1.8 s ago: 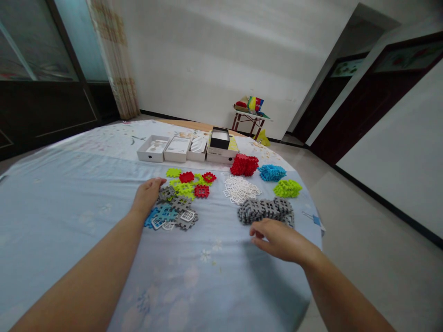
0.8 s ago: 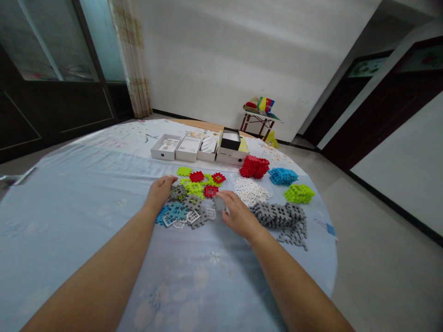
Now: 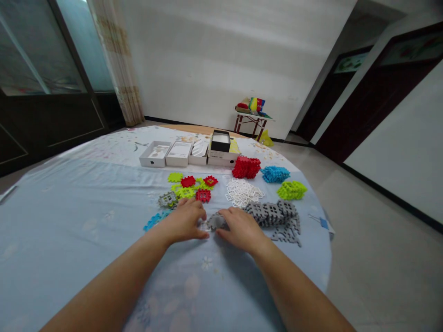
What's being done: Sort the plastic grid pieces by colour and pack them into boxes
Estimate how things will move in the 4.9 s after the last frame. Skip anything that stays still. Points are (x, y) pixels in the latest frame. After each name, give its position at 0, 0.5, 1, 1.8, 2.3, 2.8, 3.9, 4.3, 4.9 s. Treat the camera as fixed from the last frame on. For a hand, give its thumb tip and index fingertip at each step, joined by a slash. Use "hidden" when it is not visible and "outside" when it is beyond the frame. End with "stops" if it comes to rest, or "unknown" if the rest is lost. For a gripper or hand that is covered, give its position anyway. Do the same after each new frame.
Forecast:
grey grid piece: (217, 221) (215, 225) (214, 224) (213, 221) (211, 226) (273, 202) hidden hidden hidden
white grid piece: (204, 224) (208, 210) (244, 183) hidden hidden hidden hidden hidden hidden
grey grid piece: (192, 221) (192, 221) (192, 221) (192, 221) (192, 221) (192, 221) (194, 224) (199, 218) (211, 224)
left hand: (208, 236)/(206, 223) (201, 220)/(200, 211) (239, 185)/(233, 176) (162, 184)/(162, 184) (159, 186)/(160, 186) (160, 187)/(161, 187) (162, 188)/(164, 189) stops
right hand: (219, 232)/(219, 217) (220, 238)/(221, 226) (219, 236)/(219, 223) (212, 231)/(212, 210) (213, 238)/(209, 213) (271, 211)/(267, 195) (197, 231)/(192, 219) (206, 224)/(200, 214) (210, 236)/(205, 215)

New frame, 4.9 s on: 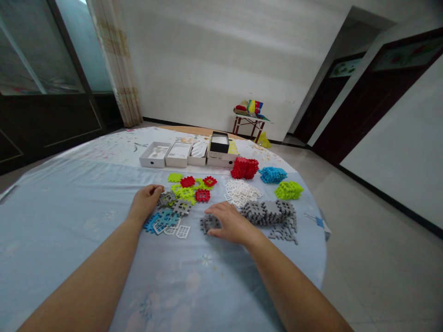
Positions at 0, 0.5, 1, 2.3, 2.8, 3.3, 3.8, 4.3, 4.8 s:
grey grid piece: (210, 223) (251, 205) (262, 202) hidden hidden hidden hidden hidden hidden
white grid piece: (183, 231) (183, 231) (183, 231) (225, 187) hidden hidden hidden hidden hidden
red grid piece: (202, 196) (202, 196) (202, 196) (202, 196) (202, 196) (203, 194) (199, 204) (202, 200) (255, 158)
right hand: (210, 234)/(205, 214) (247, 212)/(243, 195) (257, 206)/(253, 192) (222, 192)/(219, 192) (210, 199)/(207, 193) (209, 192)/(206, 192) (200, 207)/(201, 194) (199, 211)/(200, 192) (251, 163)/(252, 155)

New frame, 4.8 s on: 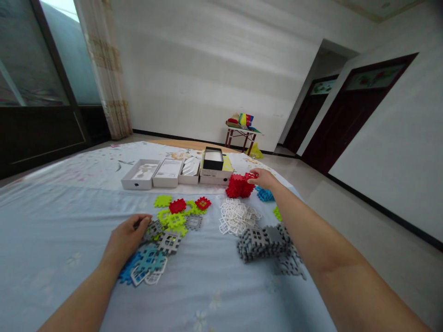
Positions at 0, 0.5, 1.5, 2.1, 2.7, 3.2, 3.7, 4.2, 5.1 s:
red grid piece: (203, 203) (203, 203) (202, 209) (192, 231) (208, 203) (238, 174) hidden hidden hidden
solid red grid piece: (177, 206) (177, 206) (177, 206) (177, 206) (177, 206) (177, 206) (177, 206) (176, 207) (184, 215)
right hand: (248, 181)/(249, 172) (249, 181)/(247, 170) (202, 215)/(203, 214) (192, 229)/(189, 217) (209, 214)/(202, 199) (239, 179)/(236, 169) (202, 205)/(197, 198) (183, 212)/(179, 211) (182, 224)/(184, 206)

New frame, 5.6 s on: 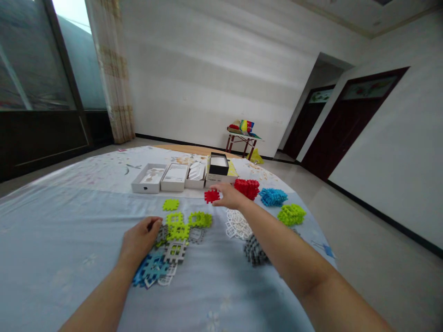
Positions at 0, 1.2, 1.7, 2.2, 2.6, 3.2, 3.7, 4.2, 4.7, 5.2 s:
grey grid piece: (176, 251) (176, 251) (176, 251) (176, 251) (191, 255) (201, 246) (200, 263) (234, 237) (290, 235) hidden
left hand: (159, 221)/(161, 221) (160, 221)/(162, 221) (163, 222)/(165, 221) (171, 217)/(174, 216) (154, 217)/(159, 216) (156, 217)/(160, 217) (158, 217)/(162, 217) stops
right hand: (213, 205)/(209, 190) (218, 207)/(214, 196) (206, 255)/(201, 245) (211, 250)/(206, 243) (202, 266)/(200, 250) (210, 250)/(204, 247) (197, 281)/(195, 255) (238, 253)/(232, 230) (286, 241)/(278, 222) (223, 265)/(214, 247)

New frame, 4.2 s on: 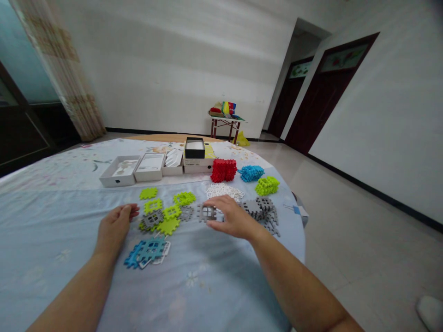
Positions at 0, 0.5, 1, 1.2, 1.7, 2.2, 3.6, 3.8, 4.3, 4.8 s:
grey grid piece: (207, 212) (259, 202) hidden hidden hidden hidden hidden hidden hidden hidden
grey grid piece: (186, 213) (186, 213) (186, 213) (187, 216) (188, 217) (187, 220) (242, 203) (242, 206) hidden hidden
right hand: (209, 225)/(203, 206) (255, 208)/(249, 194) (194, 236)/(185, 223) (185, 228)/(178, 216) (190, 213)/(185, 214) (189, 226)/(188, 226) (239, 213)/(232, 197) (237, 216)/(231, 198) (212, 215)/(206, 201) (186, 205)/(178, 195)

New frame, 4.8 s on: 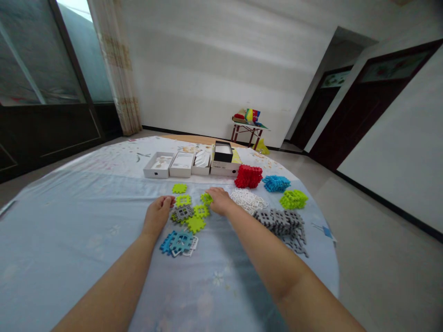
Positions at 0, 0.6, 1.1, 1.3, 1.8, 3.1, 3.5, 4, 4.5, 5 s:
open lime green grid piece: (210, 198) (230, 184) (291, 189) (292, 190) (291, 193) hidden hidden hidden hidden hidden
solid lime green grid piece: (204, 198) (204, 198) (204, 198) (204, 198) (204, 198) (212, 199) (212, 198) (285, 181) (295, 190) hidden
right hand: (212, 204)/(205, 193) (230, 192)/(229, 178) (293, 195)/(287, 183) (296, 197)/(289, 184) (292, 190)/(283, 179) (215, 196)/(213, 190) (214, 206)/(211, 192) (286, 189)/(277, 175) (299, 196)/(288, 183) (254, 184)/(246, 178)

